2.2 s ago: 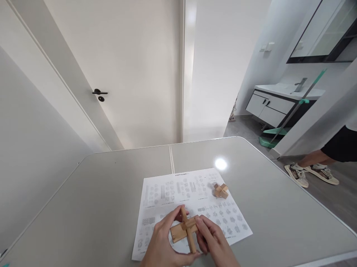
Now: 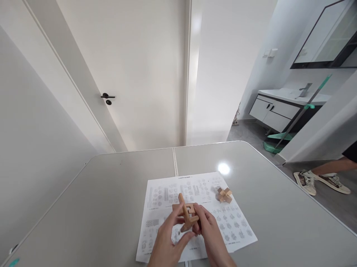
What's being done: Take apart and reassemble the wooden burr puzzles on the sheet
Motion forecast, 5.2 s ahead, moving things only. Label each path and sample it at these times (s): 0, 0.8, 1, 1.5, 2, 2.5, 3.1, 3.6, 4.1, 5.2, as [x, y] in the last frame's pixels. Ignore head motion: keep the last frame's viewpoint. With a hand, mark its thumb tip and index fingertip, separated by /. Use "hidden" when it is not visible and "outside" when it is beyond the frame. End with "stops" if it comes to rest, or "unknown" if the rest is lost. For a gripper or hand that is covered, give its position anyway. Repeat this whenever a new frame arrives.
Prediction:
flat notched brown wooden slat: [191, 222] [149, 192] stops
flat brown wooden slat with closed slot: [185, 210] [192, 210] [188, 212] [176, 223] [153, 197] [153, 195] [157, 194] stops
flat brown wooden slat with side notch: [186, 210] [191, 208] [188, 210] [186, 215] [170, 217] [156, 201] [163, 197] stops
pale notched wooden block: [225, 195] [225, 195] [225, 195] [225, 195] [225, 195] [225, 195] [225, 195] [220, 198] [208, 228] [208, 226]
pale notched wooden block: [227, 196] [227, 196] [227, 196] [227, 196] [227, 196] [227, 196] [227, 196] [222, 198] [210, 227] [205, 217]
pale notched wooden block: [223, 194] [223, 194] [223, 194] [223, 194] [223, 194] [223, 194] [223, 194] [218, 196] [204, 224] [198, 218]
left hand: [190, 230]/[184, 203] [150, 190]/[146, 192] [166, 200]/[167, 197] [168, 214]/[178, 208] [157, 196]/[157, 194] [152, 192]/[152, 188] [164, 204]/[164, 190] [197, 226]/[196, 218] [211, 245]/[210, 214] [206, 225]/[207, 211]
right hand: [195, 204]/[196, 223] [201, 200]/[203, 218] [198, 202]/[201, 220] [194, 205]/[196, 224] [175, 201]/[183, 214] [161, 195]/[163, 194] [236, 210]/[238, 209] [222, 201]/[225, 207] [217, 239]/[213, 245] [204, 230]/[199, 210]

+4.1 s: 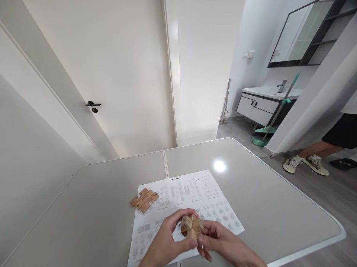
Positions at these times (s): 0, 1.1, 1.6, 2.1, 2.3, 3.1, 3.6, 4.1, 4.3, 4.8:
pale notched wooden block: [192, 227] [192, 225] [194, 218] [193, 219] [193, 219] [193, 219] [194, 216] [174, 208] [154, 214] [151, 213]
pale notched wooden block: [194, 226] [190, 217] [175, 200] [184, 212] [188, 217] [203, 227] [199, 218] [177, 211] [157, 218] [155, 217]
pale notched wooden block: [188, 223] [184, 219] [171, 204] [180, 207] [184, 209] [186, 209] [190, 208] [171, 205] [151, 210] [149, 208]
left hand: [196, 243]/[196, 213] [191, 225]/[193, 210] [172, 202]/[178, 205] [186, 218]/[189, 214] [190, 223]/[192, 221] [188, 219]/[187, 211] [202, 227]/[194, 204] [175, 217]/[171, 194] [154, 222]/[152, 198] [151, 219]/[151, 202]
right hand: [199, 236]/[198, 244] [189, 229]/[186, 211] [192, 226]/[190, 212] [192, 211]/[190, 213] [189, 215]/[195, 226] [208, 223]/[218, 233] [197, 214]/[199, 213] [202, 210]/[202, 207] stops

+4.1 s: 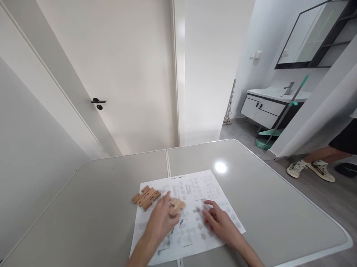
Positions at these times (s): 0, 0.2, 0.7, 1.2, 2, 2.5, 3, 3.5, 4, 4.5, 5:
flat notched brown wooden slat: [141, 194] [141, 194] [141, 194] [141, 194] [145, 189] [150, 186] [150, 186] [154, 181] [199, 207] [208, 223] [201, 229]
flat brown wooden slat with closed slot: [146, 197] [146, 197] [146, 197] [146, 197] [149, 193] [151, 192] [152, 191] [156, 185] [198, 203] [199, 214] [192, 216]
flat brown wooden slat with side notch: [151, 200] [151, 200] [151, 200] [151, 200] [154, 198] [155, 196] [155, 195] [158, 189] [199, 196] [202, 201] [194, 202]
pale notched wooden block: [176, 206] [156, 211] [154, 209] [154, 210] [154, 210] [154, 210] [154, 210] [154, 210] [154, 210] [155, 208] [142, 194]
pale notched wooden block: [179, 209] [159, 214] [156, 214] [156, 214] [156, 214] [156, 214] [156, 214] [156, 214] [156, 214] [157, 211] [146, 195]
pale notched wooden block: [173, 202] [153, 206] [151, 205] [137, 194] stops
left hand: [177, 215]/[173, 192] [156, 218]/[155, 195] [153, 216]/[153, 199] [148, 207]/[146, 211] [150, 197]/[147, 189] [149, 197]/[149, 190] [150, 197]/[150, 186] [152, 192]/[154, 183] [200, 207]/[201, 196] [157, 213]/[157, 200] [177, 209]/[176, 221]
right hand: [204, 209]/[203, 206] [205, 210]/[203, 208] [206, 209]/[204, 208] [207, 210]/[204, 210] [207, 210]/[205, 210] [207, 210]/[204, 211] [207, 211]/[204, 212] [207, 210]/[204, 212] [202, 192]/[195, 190] [204, 199]/[200, 197] [197, 200]/[192, 199]

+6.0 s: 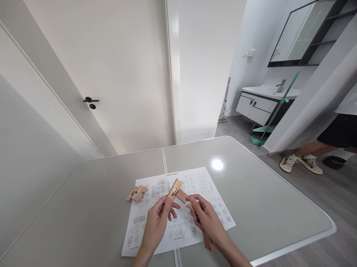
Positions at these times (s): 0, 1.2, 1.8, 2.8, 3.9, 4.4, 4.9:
flat notched brown wooden slat: [206, 237] [196, 180] [197, 182] [190, 184] [189, 184] [199, 176] [194, 178]
flat brown wooden slat with closed slot: [173, 192] [183, 208] [186, 208] [185, 204] [186, 206] [189, 204] [186, 207]
flat brown wooden slat with side notch: [183, 197] [189, 205] [191, 206] [188, 204] [183, 206] [185, 204] [184, 207]
left hand: [171, 199]/[177, 198] [189, 215]/[187, 220] [191, 217]/[189, 222] [190, 212]/[187, 220] [194, 217]/[189, 222] [176, 204]/[177, 218] [184, 201]/[183, 213]
right hand: [191, 196]/[187, 206] [205, 183]/[198, 183] [207, 186]/[200, 184] [203, 190]/[196, 188] [201, 188]/[194, 189] [204, 179]/[204, 194] [199, 179]/[199, 193]

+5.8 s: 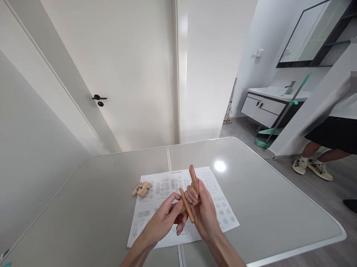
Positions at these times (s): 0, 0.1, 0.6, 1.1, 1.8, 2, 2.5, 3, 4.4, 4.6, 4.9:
flat notched brown wooden slat: [194, 179] [194, 179] [197, 186] [184, 202] [184, 210] [184, 211] [184, 208] [205, 179] [209, 177] stops
flat brown wooden slat with closed slot: [187, 205] [186, 204] [172, 197] [176, 202] [177, 209] [185, 211] [189, 208] [207, 179] stops
flat brown wooden slat with side notch: [185, 206] [185, 206] [172, 191] [182, 195] [182, 203] [185, 204] [187, 209] [207, 179] stops
pale notched wooden block: [142, 188] [142, 188] [142, 188] [142, 188] [142, 188] [142, 188] [142, 188] [142, 188] [146, 192] [153, 195] [167, 208]
pale notched wooden block: [146, 189] [146, 189] [146, 189] [146, 189] [146, 189] [146, 189] [146, 189] [146, 189] [159, 203] [160, 204] [176, 217]
pale notched wooden block: [137, 188] [137, 188] [137, 188] [137, 188] [137, 188] [137, 188] [137, 188] [137, 188] [141, 188] [148, 193] [163, 206]
left hand: [185, 199]/[186, 209] [185, 198]/[186, 209] [171, 199]/[174, 204] [180, 206]/[182, 212] [182, 213]/[186, 224] [186, 219]/[191, 228] [189, 219]/[195, 228] [163, 216]/[166, 226] [158, 199]/[144, 185] [159, 200]/[153, 189] [172, 212]/[168, 198]
right hand: [201, 180]/[196, 194] [199, 180]/[195, 193] [207, 191]/[201, 197] [193, 204]/[186, 203] [196, 205]/[189, 208] [194, 207]/[191, 212] [194, 204]/[190, 209] [212, 178]/[213, 182] [208, 217]/[205, 214] [208, 217]/[206, 214] [205, 221]/[202, 219]

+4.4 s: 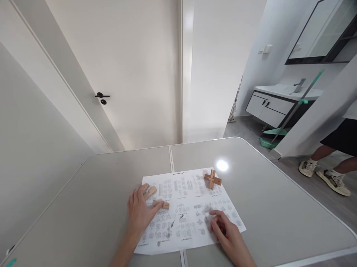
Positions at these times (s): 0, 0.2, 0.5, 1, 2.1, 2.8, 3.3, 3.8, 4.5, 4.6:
pale notched wooden block: [149, 193] [155, 196] [170, 210] [176, 217] [179, 213] stops
pale notched wooden block: [162, 205] [163, 206] [179, 221] [190, 223] [194, 227] [199, 215] [193, 218] [186, 220] [164, 220] [162, 221]
pale notched wooden block: [144, 188] [150, 194] [166, 209] [170, 219] [185, 239] [183, 216] [185, 214] [190, 213] [168, 214] [167, 216]
left hand: [160, 200]/[146, 185] [162, 201]/[155, 189] [176, 215]/[171, 200] [173, 233]/[176, 209] [191, 234]/[192, 213] [178, 219]/[183, 218] [183, 220]/[186, 213] [188, 221]/[191, 216] [168, 219]/[170, 225] [165, 221]/[168, 228]
right hand: [213, 221]/[210, 217] [213, 221]/[210, 217] [209, 225]/[206, 222] [193, 227]/[190, 225] [194, 234]/[186, 230] [203, 216]/[198, 209] [198, 223]/[194, 215] [194, 231]/[189, 227] [191, 223]/[187, 218] [190, 219]/[186, 211]

